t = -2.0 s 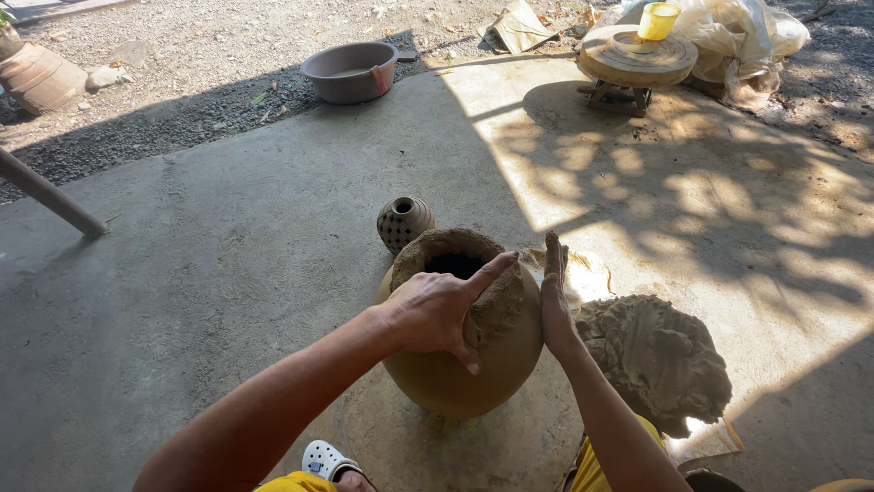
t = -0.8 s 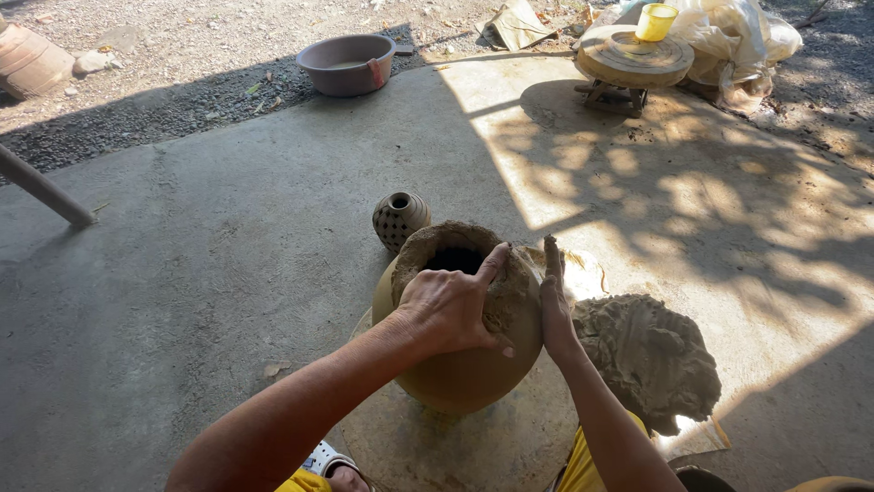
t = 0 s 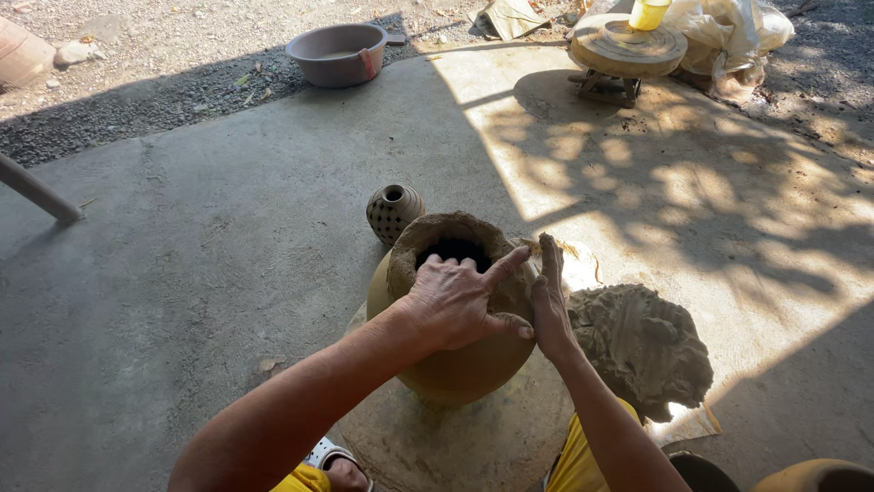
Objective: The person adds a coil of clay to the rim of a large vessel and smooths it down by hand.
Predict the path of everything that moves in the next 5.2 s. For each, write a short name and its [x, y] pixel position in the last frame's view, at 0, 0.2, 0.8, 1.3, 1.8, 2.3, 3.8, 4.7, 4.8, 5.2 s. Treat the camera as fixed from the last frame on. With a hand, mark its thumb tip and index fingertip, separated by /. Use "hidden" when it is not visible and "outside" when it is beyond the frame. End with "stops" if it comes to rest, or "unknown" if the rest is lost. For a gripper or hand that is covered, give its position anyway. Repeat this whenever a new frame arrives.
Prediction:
round pottery turntable: [452, 398] [452, 398] [450, 390] [449, 387] [449, 390] [448, 389] [446, 383] [447, 381] [446, 381] [448, 389]
left hand: [527, 332]/[522, 240] [446, 209]/[448, 169] [430, 224]/[452, 212] [372, 236]/[378, 180] [460, 405]/[458, 360] [490, 400]/[482, 365] [455, 360]/[381, 320] [450, 369]/[380, 331] [443, 380]/[378, 338] [396, 326]/[357, 288]
right hand: [543, 276]/[549, 240] [545, 274]/[545, 238] [545, 273]/[544, 245] [548, 245]/[544, 229] [540, 267]/[525, 254] [538, 289]/[530, 265] [545, 301]/[530, 275] [555, 299]/[538, 267] [560, 297]/[539, 263] [553, 279]/[531, 253]

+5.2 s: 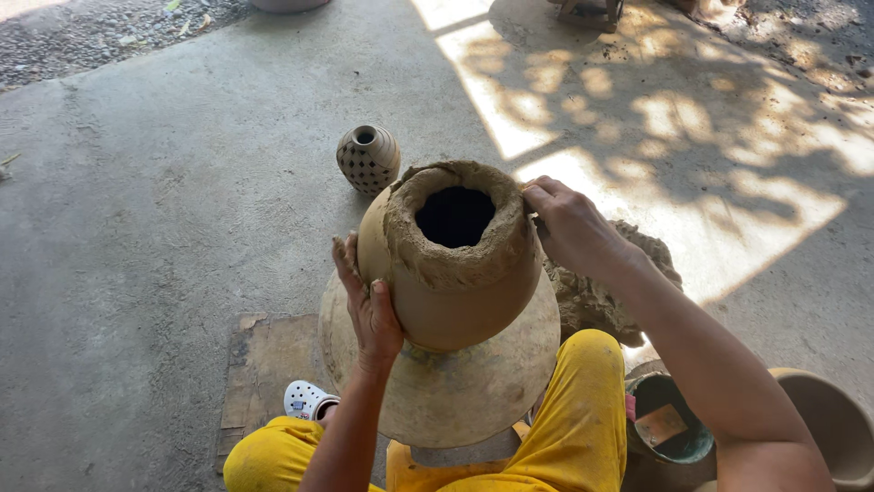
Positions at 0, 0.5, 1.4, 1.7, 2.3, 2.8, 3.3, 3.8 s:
left hand: [381, 279]/[334, 240] [356, 275]/[310, 235] [366, 245]/[332, 206] [355, 256]/[320, 223] [380, 266]/[335, 235] [382, 265]/[341, 227] [409, 289]/[353, 262] [463, 337]/[398, 299]
right hand: [544, 221]/[520, 193] [538, 218]/[521, 193] [536, 221]/[518, 190] [541, 221]/[526, 201] [539, 233]/[529, 206] [536, 227]/[528, 201] [542, 246]/[533, 209] [542, 259]/[535, 222]

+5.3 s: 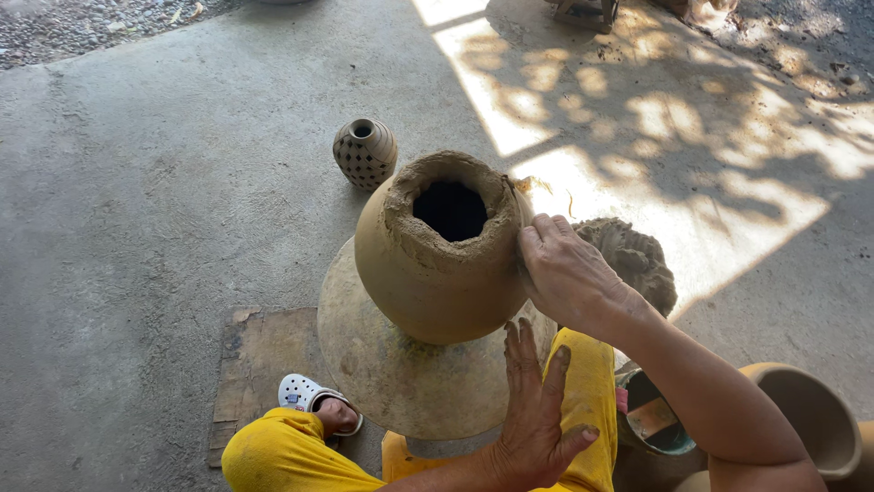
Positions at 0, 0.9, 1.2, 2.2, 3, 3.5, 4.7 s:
left hand: [594, 433]/[561, 347] [414, 389]/[375, 348] [331, 213]/[339, 152] [471, 293]/[375, 208] [471, 293]/[379, 209] [469, 292]/[378, 211] [473, 292]/[362, 211]
right hand: [524, 269]/[530, 239] [671, 213]/[659, 208] [586, 204]/[563, 181] [401, 192]/[398, 181] [469, 236]/[460, 234] [455, 228]/[444, 222] [409, 190]/[409, 182]

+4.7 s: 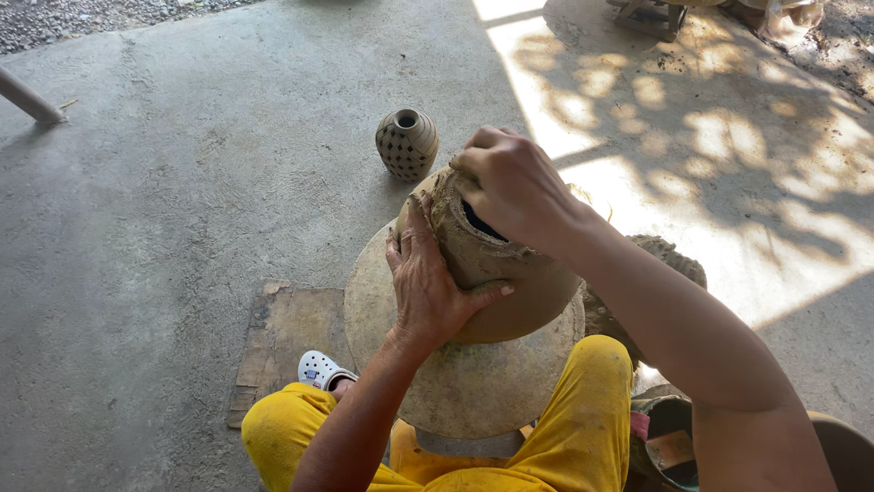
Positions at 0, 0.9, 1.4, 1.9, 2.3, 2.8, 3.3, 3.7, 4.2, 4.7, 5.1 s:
round pottery turntable: [464, 327] [464, 327] [470, 329] [471, 326] [472, 330] [477, 328] [481, 330] [474, 329] [469, 340] [471, 342] [477, 345]
left hand: [515, 294]/[411, 203] [513, 297]/[412, 199] [434, 213]/[414, 143] [439, 186]/[452, 145] [447, 128]/[475, 119] [481, 145]/[501, 142] [485, 147]/[502, 146] [512, 209]/[546, 115] [508, 198]/[518, 169] [538, 184]/[573, 152] [523, 206]/[557, 137]
right hand: [461, 185]/[462, 178] [519, 278]/[508, 260] [570, 181]/[582, 171] [539, 180]/[535, 179] [566, 208]/[567, 195] [561, 187]/[541, 151] [557, 231]/[530, 174] [622, 236]/[625, 215] [521, 335]/[535, 313] [504, 358]/[525, 336] [552, 319]/[567, 306]

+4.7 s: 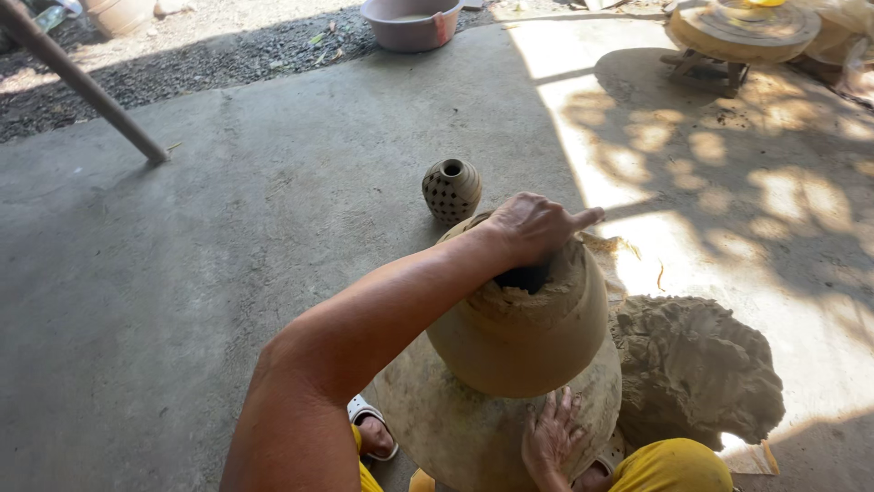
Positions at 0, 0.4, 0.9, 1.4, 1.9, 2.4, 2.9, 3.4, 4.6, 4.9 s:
left hand: [565, 229]/[602, 200] [548, 250]/[585, 185] [580, 207]/[615, 155] [543, 234]/[581, 175] [527, 249]/[560, 173] [549, 221]/[594, 182] [536, 231]/[567, 172] [529, 207]/[564, 146] [535, 228]/[577, 176] [550, 214]/[586, 182]
right hand: [530, 406]/[555, 386] [583, 370]/[602, 358] [568, 370]/[593, 354] [571, 373]/[591, 362] [555, 381]/[584, 367] [569, 370]/[592, 353] [544, 391]/[569, 380] [566, 374]/[592, 360] [564, 349]/[596, 334] [556, 360]/[583, 341]

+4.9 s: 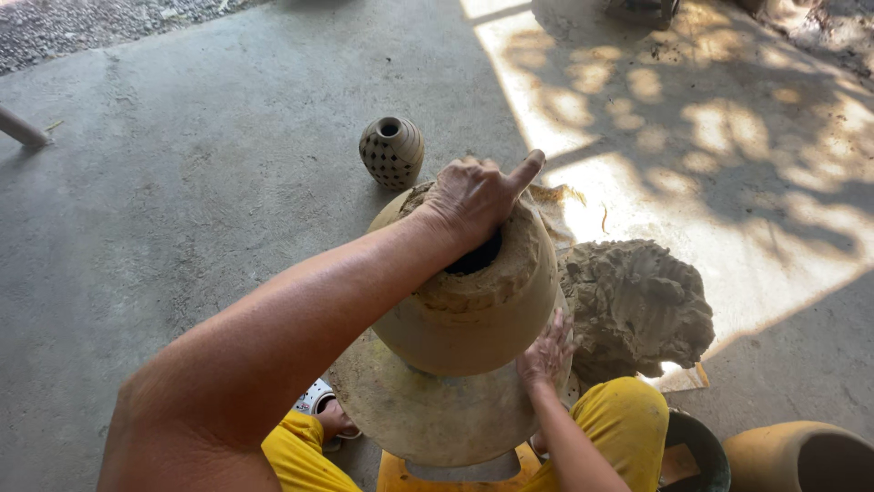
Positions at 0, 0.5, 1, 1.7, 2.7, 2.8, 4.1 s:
left hand: [503, 184]/[539, 145] [494, 211]/[531, 141] [503, 204]/[537, 123] [501, 196]/[539, 149] [510, 193]/[550, 115] [491, 215]/[525, 128] [494, 219]/[533, 132]
right hand: [519, 325]/[544, 303] [519, 331]/[548, 312] [511, 328]/[542, 305] [511, 326]/[544, 301] [519, 336]/[545, 316] [515, 343]/[541, 323] [511, 347]/[535, 333]

